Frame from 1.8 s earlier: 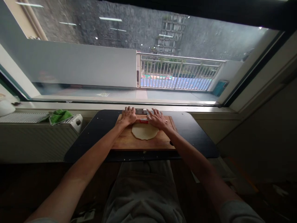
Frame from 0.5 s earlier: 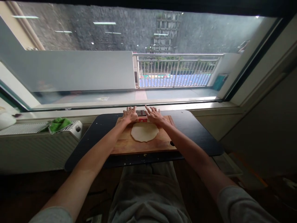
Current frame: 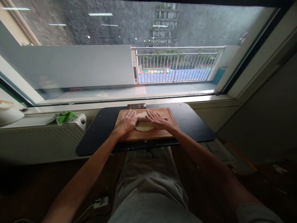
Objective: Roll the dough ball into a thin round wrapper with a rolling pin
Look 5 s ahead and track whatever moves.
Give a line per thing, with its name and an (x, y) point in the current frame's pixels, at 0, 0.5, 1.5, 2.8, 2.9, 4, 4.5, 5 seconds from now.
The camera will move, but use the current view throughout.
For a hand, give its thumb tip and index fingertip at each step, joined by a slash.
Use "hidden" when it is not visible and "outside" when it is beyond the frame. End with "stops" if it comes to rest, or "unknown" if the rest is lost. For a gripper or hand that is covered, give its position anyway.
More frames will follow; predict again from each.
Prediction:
wooden rolling pin with red label: (143, 120) (146, 118) (146, 116) (143, 100) (143, 100) (143, 105) (146, 118) (144, 124)
left hand: (136, 118)/(137, 113) (139, 116)/(137, 113) (139, 119)/(139, 118) (144, 114)/(139, 111) unknown
right hand: (146, 118)/(144, 111) (156, 111)/(157, 105) (156, 120)/(158, 122) (146, 111)/(146, 110) (146, 108)/(146, 108) (156, 123)/(155, 126) (157, 113)/(156, 116) (150, 118)/(149, 109)

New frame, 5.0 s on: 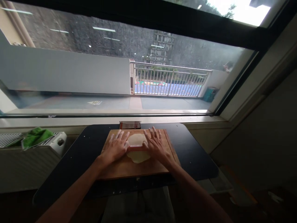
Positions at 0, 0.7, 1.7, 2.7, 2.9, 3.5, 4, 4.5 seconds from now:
wooden rolling pin with red label: (136, 148) (137, 142) (136, 143) (138, 139) (138, 135) (138, 140) (137, 133) (138, 135)
left hand: (126, 141)/(128, 132) (129, 130)/(129, 121) (126, 138)/(126, 126) (126, 132)/(125, 136) (128, 127)/(125, 132) (127, 133)/(125, 138) (129, 125)/(126, 130) (129, 125)/(126, 130)
right hand: (144, 141)/(144, 130) (144, 130)/(144, 120) (143, 137)/(142, 127) (147, 131)/(147, 133) unknown

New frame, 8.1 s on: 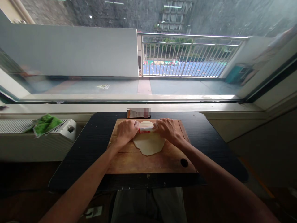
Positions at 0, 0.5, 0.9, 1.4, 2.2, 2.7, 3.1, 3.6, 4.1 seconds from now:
wooden rolling pin with red label: (147, 130) (145, 123) (146, 128) (147, 149) (146, 126) (149, 138) (148, 124) (148, 145) (146, 125)
left hand: (136, 121)/(134, 127) (135, 110)/(134, 116) (137, 118)/(134, 123) (133, 139)/(130, 147) (139, 118)/(135, 122) (135, 129)/(133, 135) (139, 115)/(135, 119) (135, 137)/(132, 144) (138, 115)/(136, 118)
right hand: (155, 123)/(159, 129) (154, 115)/(157, 122) (154, 120)/(158, 127) (158, 140)/(161, 145) (154, 120)/(156, 126) (160, 129)/(164, 136) (155, 117)/(157, 122) (159, 136)/(162, 141) (153, 116)/(153, 119)

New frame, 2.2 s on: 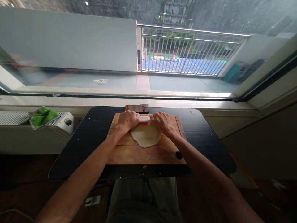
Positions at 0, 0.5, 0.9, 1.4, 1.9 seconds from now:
wooden rolling pin with red label: (144, 121) (147, 133) (146, 119) (146, 140) (145, 121)
left hand: (138, 113)/(134, 118) (134, 124)/(131, 130) (138, 110)/(134, 115) (133, 131)/(131, 138) (137, 110)/(135, 114)
right hand: (152, 115)/(155, 121) (158, 125)/(161, 132) (154, 112)/(156, 118) (157, 131)/(160, 136) (151, 112)/(151, 115)

